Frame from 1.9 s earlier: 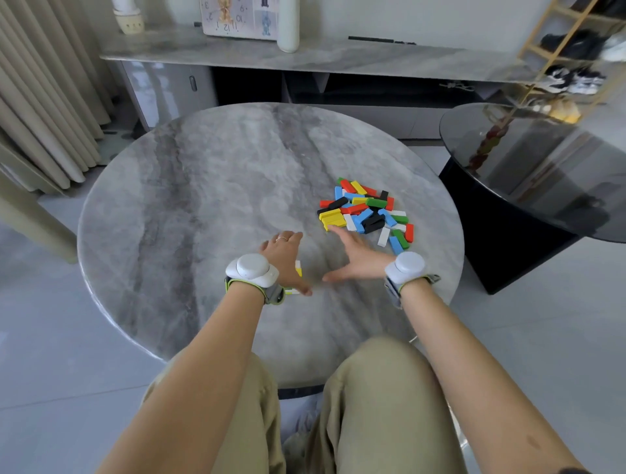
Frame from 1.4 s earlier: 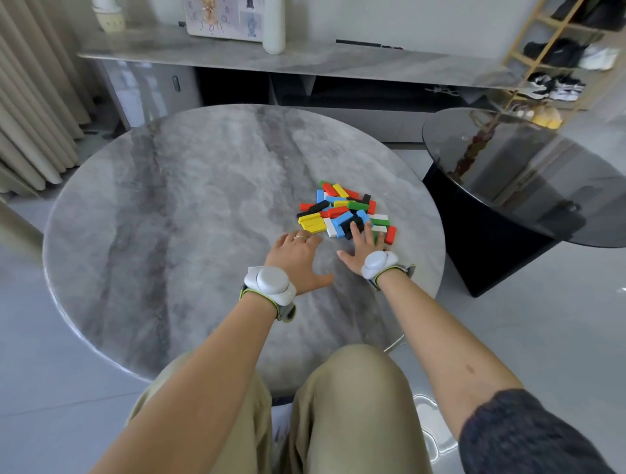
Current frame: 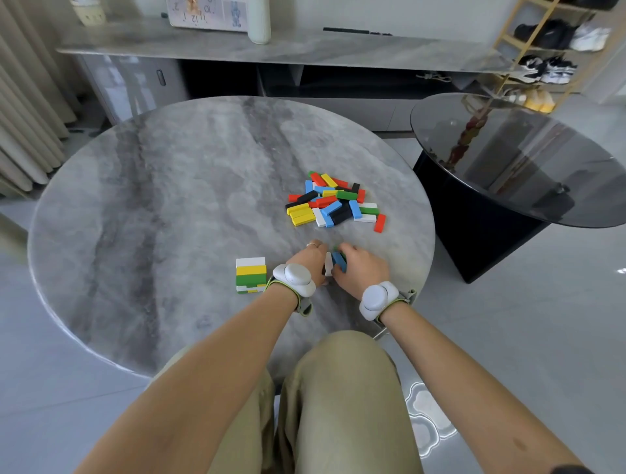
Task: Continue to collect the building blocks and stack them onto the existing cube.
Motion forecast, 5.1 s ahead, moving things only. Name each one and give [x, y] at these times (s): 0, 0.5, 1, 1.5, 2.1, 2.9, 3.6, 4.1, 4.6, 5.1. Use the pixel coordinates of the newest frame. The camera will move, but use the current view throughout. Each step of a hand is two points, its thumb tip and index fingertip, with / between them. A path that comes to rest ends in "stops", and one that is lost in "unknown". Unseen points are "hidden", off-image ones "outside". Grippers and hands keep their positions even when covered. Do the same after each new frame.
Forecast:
black, white and blue blocks: [331, 263] [329, 268] [329, 267] [270, 241] [252, 262] [253, 267] stops
left hand: [327, 277]/[324, 246] [327, 279]/[330, 249] [332, 278]/[327, 254] [269, 257]/[268, 226] [253, 277]/[251, 249] [251, 287]/[249, 243] [251, 288]/[246, 266] [253, 289]/[246, 263] [237, 316]/[213, 253] [250, 318]/[226, 253]
right hand: [337, 262]/[342, 250] [331, 282]/[328, 253] [330, 281]/[327, 254] [271, 258]/[271, 228] [255, 280]/[255, 250] [258, 292]/[257, 241] [255, 290]/[257, 258] [253, 292]/[255, 254] [273, 307]/[281, 234] [257, 323]/[272, 250]

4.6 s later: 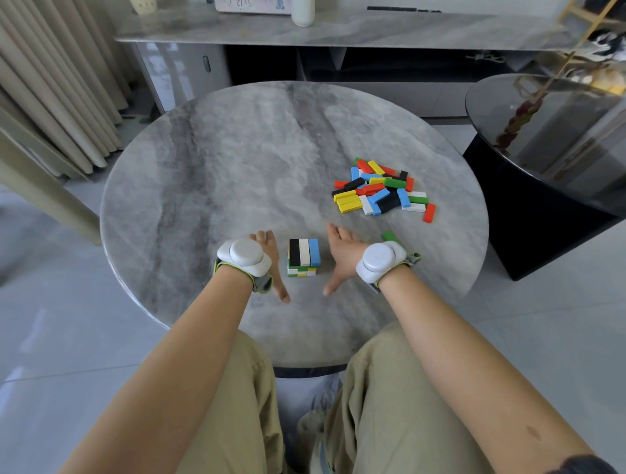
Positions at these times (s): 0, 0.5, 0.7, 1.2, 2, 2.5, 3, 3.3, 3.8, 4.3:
left hand: [288, 297]/[264, 236] [299, 300]/[276, 237] [301, 300]/[279, 236] [301, 304]/[281, 236] [300, 301]/[282, 233] [304, 286]/[277, 239] [299, 272]/[295, 240] [301, 268]/[295, 246] [298, 268]/[295, 245] [291, 284]/[288, 228]
right hand: [324, 291]/[331, 220] [307, 305]/[322, 236] [307, 306]/[321, 236] [308, 303]/[317, 234] [313, 295]/[314, 226] [306, 302]/[324, 237] [305, 273]/[304, 235] [303, 270]/[304, 241] [303, 268]/[301, 240] [314, 287]/[320, 221]

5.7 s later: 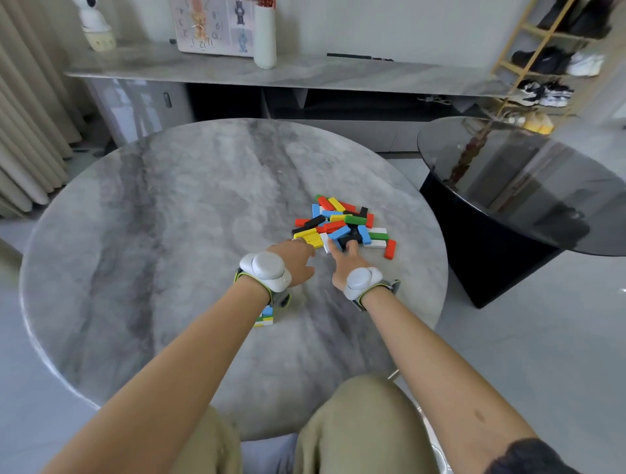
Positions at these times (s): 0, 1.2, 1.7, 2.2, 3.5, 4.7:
white, blue and green blocks: hidden [342, 281] [341, 283] [335, 280] [257, 298] [257, 297]
left hand: [313, 264]/[313, 247] [337, 292]/[337, 271] [338, 288]/[332, 270] [323, 286]/[321, 253] [245, 321]/[245, 261] [248, 323]/[240, 268]
right hand: [343, 273]/[333, 235] [346, 289]/[339, 262] [342, 295]/[334, 268] [330, 282]/[362, 273] [257, 317]/[259, 285] [253, 312]/[255, 264]

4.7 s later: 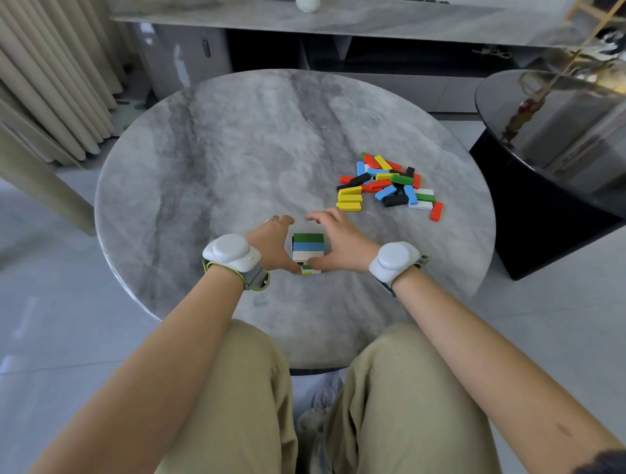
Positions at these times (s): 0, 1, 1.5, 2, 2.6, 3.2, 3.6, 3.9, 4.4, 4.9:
left hand: [300, 269]/[291, 219] [291, 269]/[298, 265] [305, 270]/[298, 217] [306, 264]/[306, 237] [304, 263]/[304, 237] [341, 229]/[340, 187] [346, 208]/[354, 193] [345, 209]/[351, 197] [360, 225]/[364, 202] [361, 217]/[354, 208]
right hand: [305, 260]/[306, 216] [325, 230]/[304, 244] [314, 265]/[313, 217] [312, 266]/[309, 239] [313, 265]/[311, 240] [354, 224]/[352, 190] [376, 201]/[371, 176] [385, 205]/[376, 192] [373, 214]/[378, 205] [378, 234]/[374, 211]

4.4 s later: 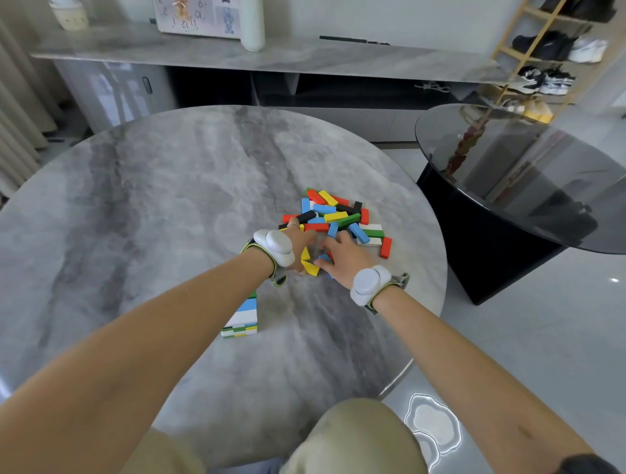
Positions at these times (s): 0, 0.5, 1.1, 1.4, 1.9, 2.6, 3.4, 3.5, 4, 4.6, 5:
yellow, blue and red blocks: [319, 261] [322, 267] [321, 267] [320, 266] [320, 266] [239, 274] [236, 300] [236, 302] [239, 305] [239, 304] [232, 310]
left hand: [304, 270]/[308, 243] [305, 260]/[298, 250] [310, 280]/[313, 255] [315, 280]/[317, 252] [316, 278]/[317, 250] [236, 294]/[239, 262] [235, 320]/[233, 286] [235, 321]/[233, 287] [234, 330]/[233, 283] [232, 330]/[231, 283] [202, 311]/[203, 309]
right hand: [317, 257]/[323, 245] [322, 280]/[318, 253] [317, 282]/[320, 254] [318, 279]/[322, 253] [318, 281]/[324, 253] [242, 294]/[244, 262] [238, 321]/[238, 286] [237, 322]/[239, 286] [245, 332]/[250, 277] [243, 331]/[248, 277] [253, 320]/[235, 319]

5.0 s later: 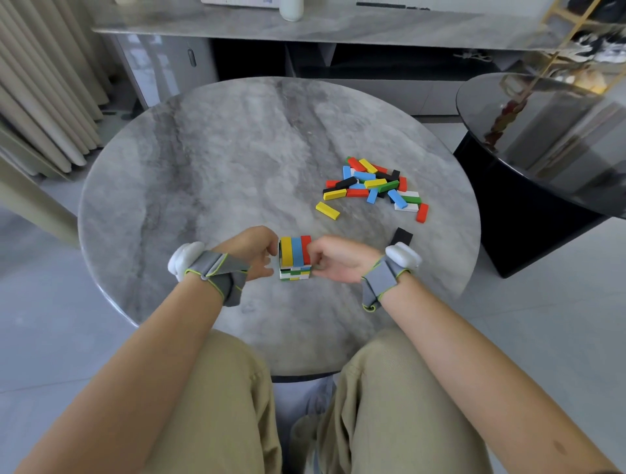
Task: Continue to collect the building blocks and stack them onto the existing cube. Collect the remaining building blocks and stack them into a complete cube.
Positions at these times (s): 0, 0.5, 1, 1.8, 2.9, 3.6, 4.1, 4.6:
yellow, blue and red blocks: [296, 251] [297, 251] [297, 251] [297, 251] [315, 241] stops
pair of black blocks: [402, 237] [402, 237] [402, 237] [402, 237] [402, 237] [391, 232] [380, 230] [380, 233]
yellow block: [328, 210] [328, 210] [328, 210] [328, 210] [328, 210] [350, 226] [363, 235] hidden
left hand: [269, 253]/[273, 250] [279, 257]/[302, 255] [281, 256]/[304, 255] [300, 269]/[290, 244] [319, 261]/[316, 208] [342, 231]/[331, 224] [359, 242]/[365, 226] [369, 244]/[368, 227]
right hand: [312, 262]/[301, 257] [312, 264]/[282, 258] [308, 262]/[282, 257] [298, 273]/[298, 232] [341, 243]/[339, 208] [383, 241]/[384, 219] [373, 240]/[372, 214] [373, 246]/[373, 220]

